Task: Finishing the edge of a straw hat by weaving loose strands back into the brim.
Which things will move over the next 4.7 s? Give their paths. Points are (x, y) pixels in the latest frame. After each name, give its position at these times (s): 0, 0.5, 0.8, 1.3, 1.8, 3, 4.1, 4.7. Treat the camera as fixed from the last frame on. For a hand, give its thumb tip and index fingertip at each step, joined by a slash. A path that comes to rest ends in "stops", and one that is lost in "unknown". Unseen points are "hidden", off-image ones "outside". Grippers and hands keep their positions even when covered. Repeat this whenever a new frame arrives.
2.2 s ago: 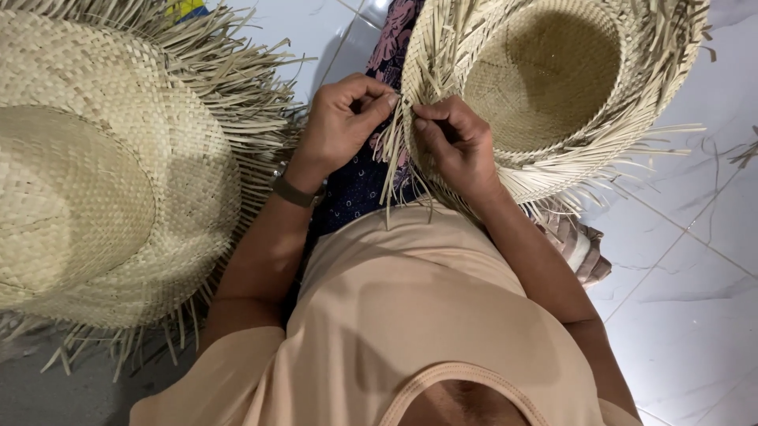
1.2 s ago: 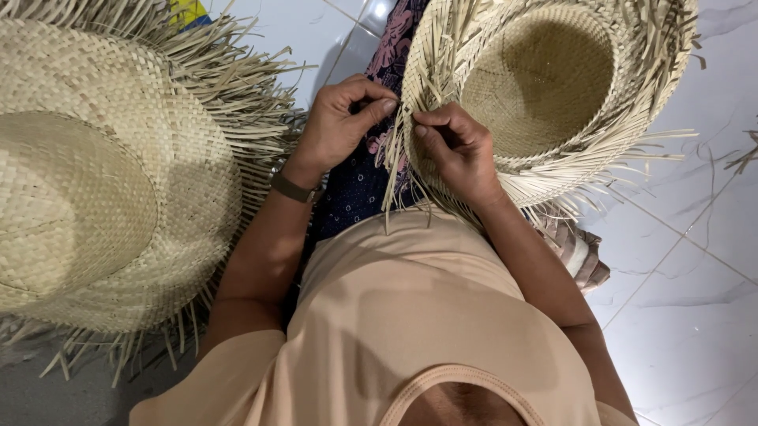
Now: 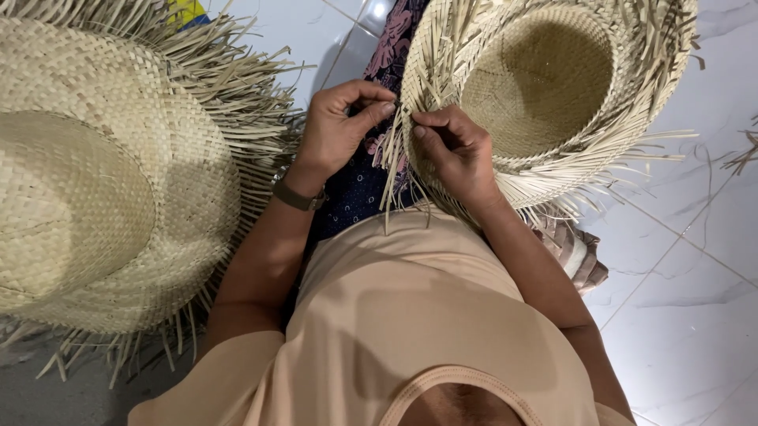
straw hat with partly finished brim: (541, 91) (539, 92) (539, 92) (540, 92) (538, 91) (533, 83) stops
left hand: (391, 111)/(394, 97) (394, 107)/(392, 99) (392, 108)/(394, 101) (392, 111)/(394, 103) (398, 110)/(394, 99) (402, 87)/(397, 83) (391, 85)/(390, 85) (400, 90)/(394, 90)
right hand: (416, 133)/(414, 125) (419, 131)/(413, 120) (419, 132)/(413, 121) (418, 134)/(414, 124) (416, 134)/(413, 125) (406, 116)/(405, 108) (452, 180)/(429, 139) (448, 175)/(426, 135)

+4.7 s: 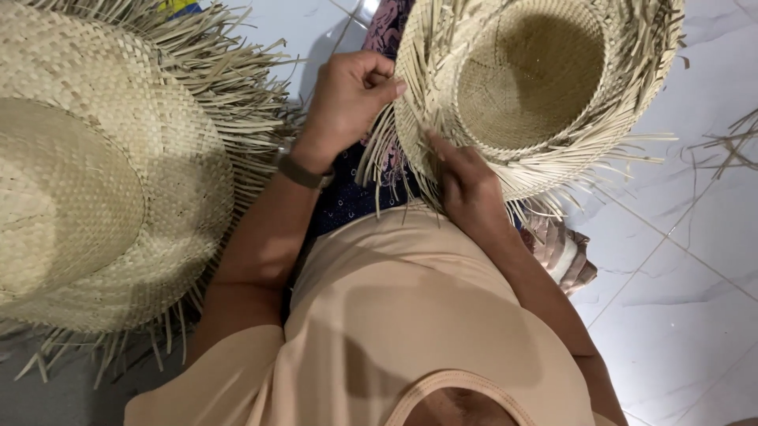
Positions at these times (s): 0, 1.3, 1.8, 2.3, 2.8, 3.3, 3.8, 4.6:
left hand: (403, 86)/(397, 86) (405, 98)/(408, 84) (397, 103)/(408, 84) (396, 109)/(397, 60) (377, 96)/(394, 83) (394, 107)/(402, 103) (366, 75)/(370, 60) (390, 98)/(388, 95)
right hand: (448, 174)/(428, 133) (432, 138)/(418, 108) (430, 134)/(415, 109) (418, 120)/(417, 120) (409, 118)/(406, 111) stops

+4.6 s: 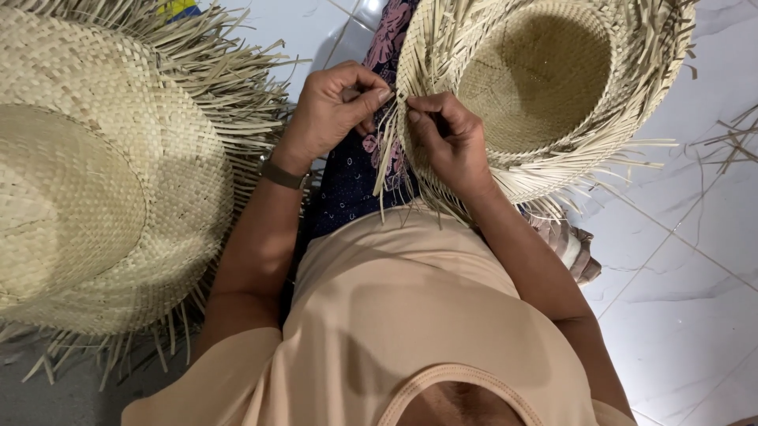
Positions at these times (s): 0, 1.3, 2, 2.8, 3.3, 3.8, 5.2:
straw hat with partly finished brim: (538, 85) (540, 87) (563, 89) (556, 66) (545, 57) (555, 70) (565, 80)
left hand: (386, 98)/(384, 95) (400, 97)/(393, 91) (388, 74)/(376, 104) (414, 52)/(418, 66) (414, 46)/(412, 52) (418, 51)/(420, 62) (408, 119)/(413, 122)
right hand: (409, 117)/(407, 112) (414, 120)/(412, 113) (427, 109)/(425, 87) (438, 106)/(425, 67) (443, 132)/(425, 91) (453, 135)/(432, 98) (476, 109)/(487, 91)

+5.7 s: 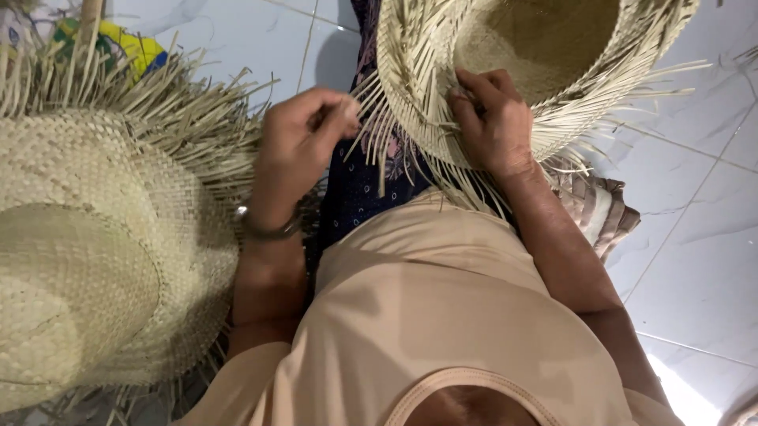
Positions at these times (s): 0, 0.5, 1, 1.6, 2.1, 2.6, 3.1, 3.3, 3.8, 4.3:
straw hat with partly finished brim: (533, 45) (532, 42) (531, 43) (530, 44) (530, 45) (537, 44) (506, 52) (491, 53) (510, 41) (538, 29)
small metal snips: hidden (466, 95) (467, 96) (464, 97) (464, 101) (472, 100) (486, 129) (505, 82) (496, 97) (447, 72)
left hand: (351, 112)/(359, 108) (364, 114)/(363, 106) (359, 119)/(362, 108) (343, 115)/(339, 122) (316, 140)/(318, 148) (408, 70)/(358, 8) (386, 104)/(396, 94) (371, 92)/(380, 81) (368, 73)/(373, 57) (345, 37)/(367, 43)
right hand: (455, 94)/(460, 73) (455, 94)/(461, 73) (453, 92)/(460, 71) (451, 96)/(456, 73) (451, 101)/(455, 81) (457, 98)/(462, 77) (469, 137)/(457, 120) (510, 108)/(496, 68) (464, 93)/(477, 57) (428, 63)/(456, 36)

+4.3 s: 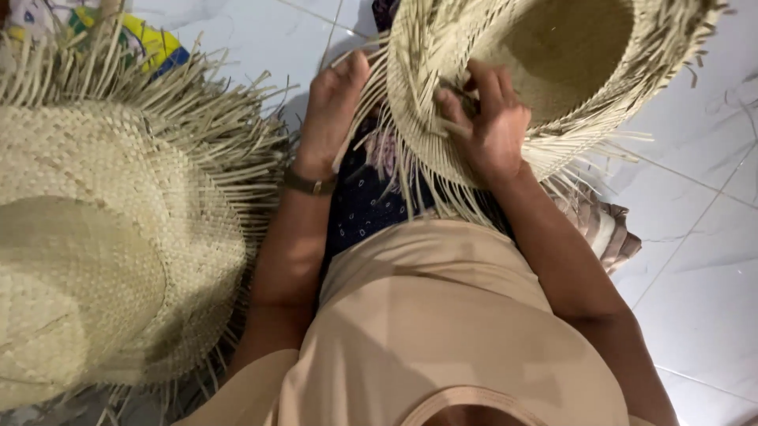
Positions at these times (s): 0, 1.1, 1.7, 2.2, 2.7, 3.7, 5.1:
small metal snips: (458, 97) (457, 62) (454, 65) stops
left hand: (361, 61)/(381, 65) (343, 193)/(345, 183) (398, 120)/(398, 117) (394, 146)/(392, 142) (404, 134)/(392, 136) (401, 139)/(391, 141) (380, 162)/(372, 171)
right hand: (440, 87)/(469, 63) (447, 57)/(479, 25) (448, 56)/(479, 28) (445, 58)/(477, 28) (450, 65)/(477, 28) (447, 65)/(474, 31) (458, 77)/(479, 33)

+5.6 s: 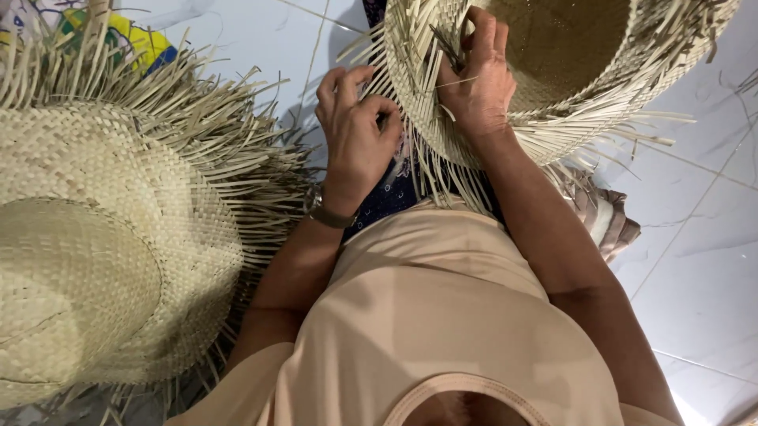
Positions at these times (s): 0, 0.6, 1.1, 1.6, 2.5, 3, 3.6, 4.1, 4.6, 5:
straw hat with partly finished brim: (551, 46) (550, 48) (551, 48) (551, 47) (556, 46) (549, 46) (566, 42) (567, 48) (561, 41) (556, 39)
small metal snips: (448, 49) (447, 50) (448, 49) (450, 48) (452, 49) (482, 68) hidden hidden hidden hidden
left hand: (394, 117)/(389, 124) (406, 130)/(395, 136) (396, 172)/(380, 175) (406, 129)/(399, 135) (388, 183)/(354, 135) (397, 53)/(391, 53) (409, 83)/(412, 40) (405, 81)/(414, 44) stops
right hand: (447, 51)/(471, 8) (447, 51)/(470, 12) (447, 49)/(471, 9) (443, 45)/(471, 7) (457, 55)/(477, 9) (474, 66)/(475, 70) (441, 137)/(440, 103) (453, 123)/(446, 94) (459, 117)/(434, 89) (448, 123)/(430, 94)

